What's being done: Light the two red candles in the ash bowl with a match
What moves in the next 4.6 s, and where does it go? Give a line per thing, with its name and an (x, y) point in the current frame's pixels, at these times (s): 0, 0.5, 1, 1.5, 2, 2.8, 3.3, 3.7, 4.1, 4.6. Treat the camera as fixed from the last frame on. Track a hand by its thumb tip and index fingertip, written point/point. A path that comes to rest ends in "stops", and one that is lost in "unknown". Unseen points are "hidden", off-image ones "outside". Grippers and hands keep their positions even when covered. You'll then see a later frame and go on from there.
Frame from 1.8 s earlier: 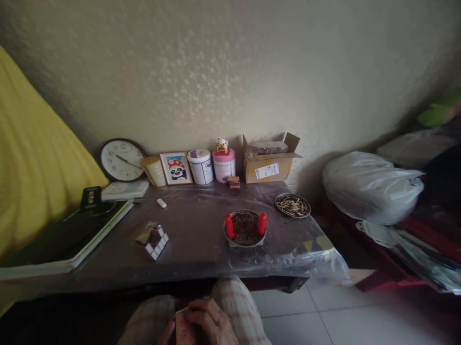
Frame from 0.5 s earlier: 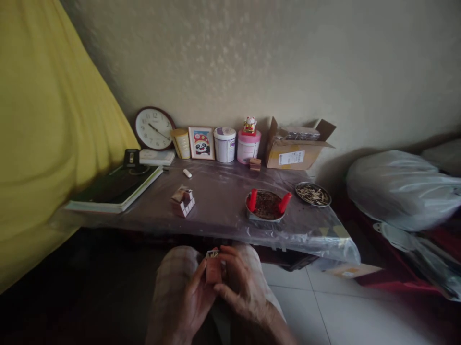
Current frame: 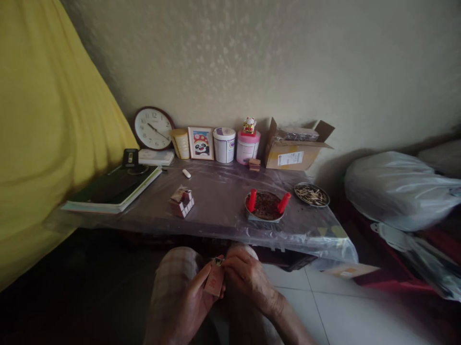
small brown matchbox: (215, 279) (221, 284) (228, 277) (232, 273) (241, 260) (250, 245) stops
wooden matchstick: hidden hidden (240, 263) (252, 246) (270, 245) hidden hidden hidden (263, 255) (272, 236)
left hand: (213, 266)/(220, 260) (221, 268)/(227, 273) (222, 261)/(228, 251) (227, 260)/(233, 247) (235, 252)/(238, 238) (241, 238)/(245, 229) (239, 238)/(246, 232) (240, 239)/(246, 235) (248, 247)/(249, 235) (249, 249)/(250, 241)
right hand: (226, 265)/(221, 267) (231, 266)/(229, 270) (246, 261)/(241, 265) (254, 254)/(250, 248) (269, 251)/(269, 247) (263, 256)/(261, 258) (263, 257)/(259, 258) (264, 257)/(260, 258) (265, 255)/(262, 257) (280, 239)/(279, 236)

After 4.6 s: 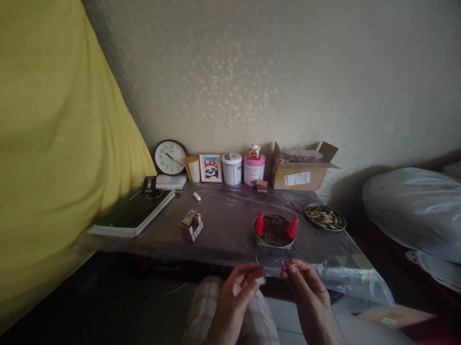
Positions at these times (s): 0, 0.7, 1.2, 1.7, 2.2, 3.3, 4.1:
small brown matchbox: (256, 276) (262, 276) (267, 256) (270, 257) (251, 271) (238, 268) (235, 268)
wooden matchstick: (282, 265) (271, 271) (285, 251) (310, 238) (332, 236) (309, 223) (304, 221)
left hand: (256, 280)/(257, 270) (259, 276)/(261, 270) (264, 258)/(268, 253) (264, 256)/(268, 255) (247, 271)/(245, 267) (229, 268)/(232, 266) (227, 267)/(229, 265)
right hand: (290, 269)/(289, 265) (281, 283)/(275, 278) (297, 268)/(292, 263) (318, 245)/(314, 245) (339, 241)/(334, 243) (316, 226)/(315, 229) (311, 224)/(309, 228)

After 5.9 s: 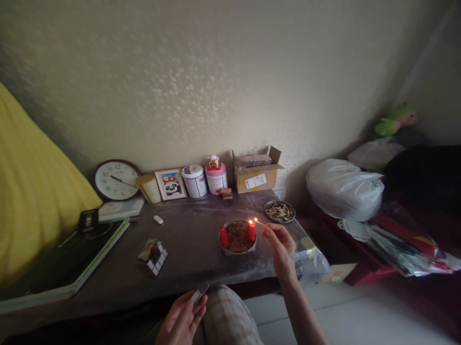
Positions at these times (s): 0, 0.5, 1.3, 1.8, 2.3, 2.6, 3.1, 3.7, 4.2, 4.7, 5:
small brown matchbox: (200, 293) (197, 295) (192, 296) (188, 296) stops
wooden matchstick: (260, 223) (250, 227) (229, 230) (226, 228) stops
left hand: (188, 297)/(194, 292) (185, 299)/(192, 293) (180, 301)/(188, 293) (176, 300)/(184, 294) (175, 295)/(182, 288) (174, 288)/(180, 279) (176, 299)/(184, 293) stops
right hand: (267, 227)/(267, 229) (256, 232)/(255, 233) (236, 233)/(234, 235) (231, 230)/(231, 234) stops

